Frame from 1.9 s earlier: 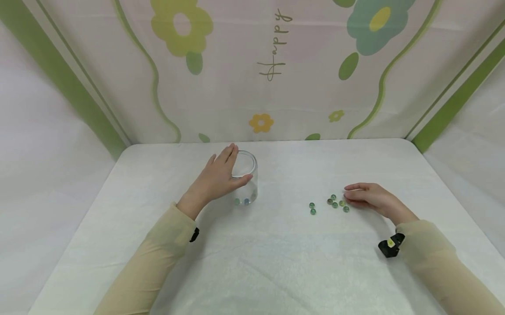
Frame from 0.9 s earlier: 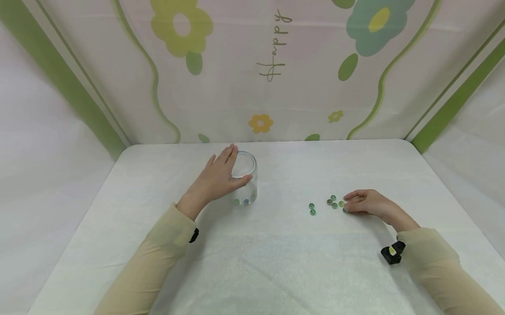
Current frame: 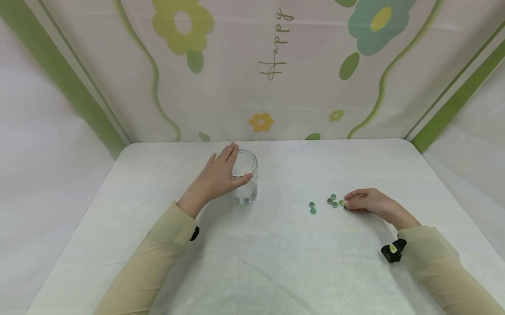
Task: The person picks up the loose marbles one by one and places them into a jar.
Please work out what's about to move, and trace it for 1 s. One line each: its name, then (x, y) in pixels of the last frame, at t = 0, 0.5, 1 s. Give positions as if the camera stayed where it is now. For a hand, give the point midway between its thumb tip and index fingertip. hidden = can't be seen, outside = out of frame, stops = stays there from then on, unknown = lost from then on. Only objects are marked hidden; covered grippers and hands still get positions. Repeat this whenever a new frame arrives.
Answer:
dark green glass marble: (346, 207) (348, 196) (330, 180)
right hand: (346, 204) (348, 193) (332, 174)

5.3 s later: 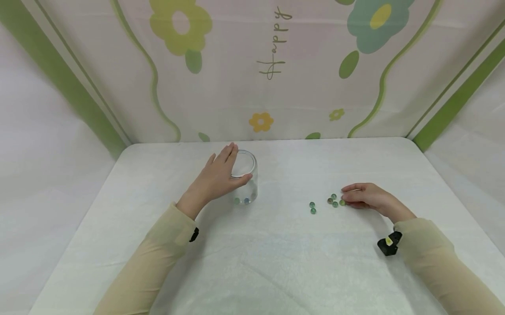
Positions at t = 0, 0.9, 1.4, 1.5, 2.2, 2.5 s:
yellow-green glass marble: (342, 202) (340, 201) (340, 198) (340, 196) (329, 170) (318, 158)
right hand: (343, 195) (339, 199) (339, 196) (339, 194) (330, 166) (321, 154)

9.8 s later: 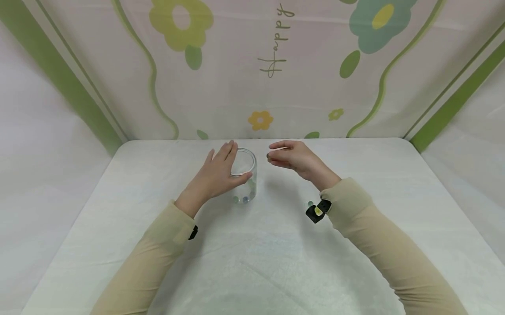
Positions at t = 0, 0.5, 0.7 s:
green glass marble: (268, 156) (255, 157) (253, 157)
right hand: (270, 152) (256, 152) (255, 152)

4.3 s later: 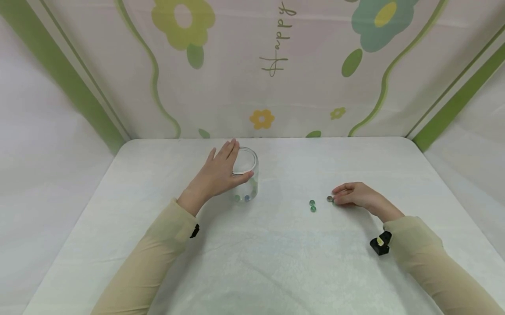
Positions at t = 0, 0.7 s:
light green glass marble: (335, 201) (328, 178)
right hand: (334, 198) (329, 174)

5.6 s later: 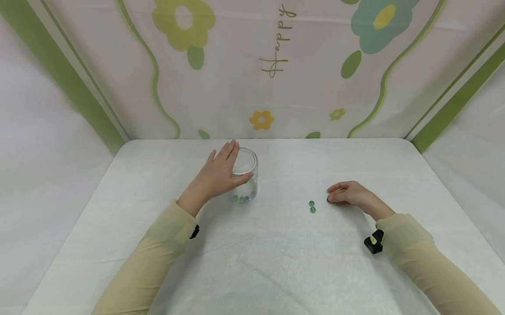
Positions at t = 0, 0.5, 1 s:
right hand: (329, 197) (327, 186) unknown

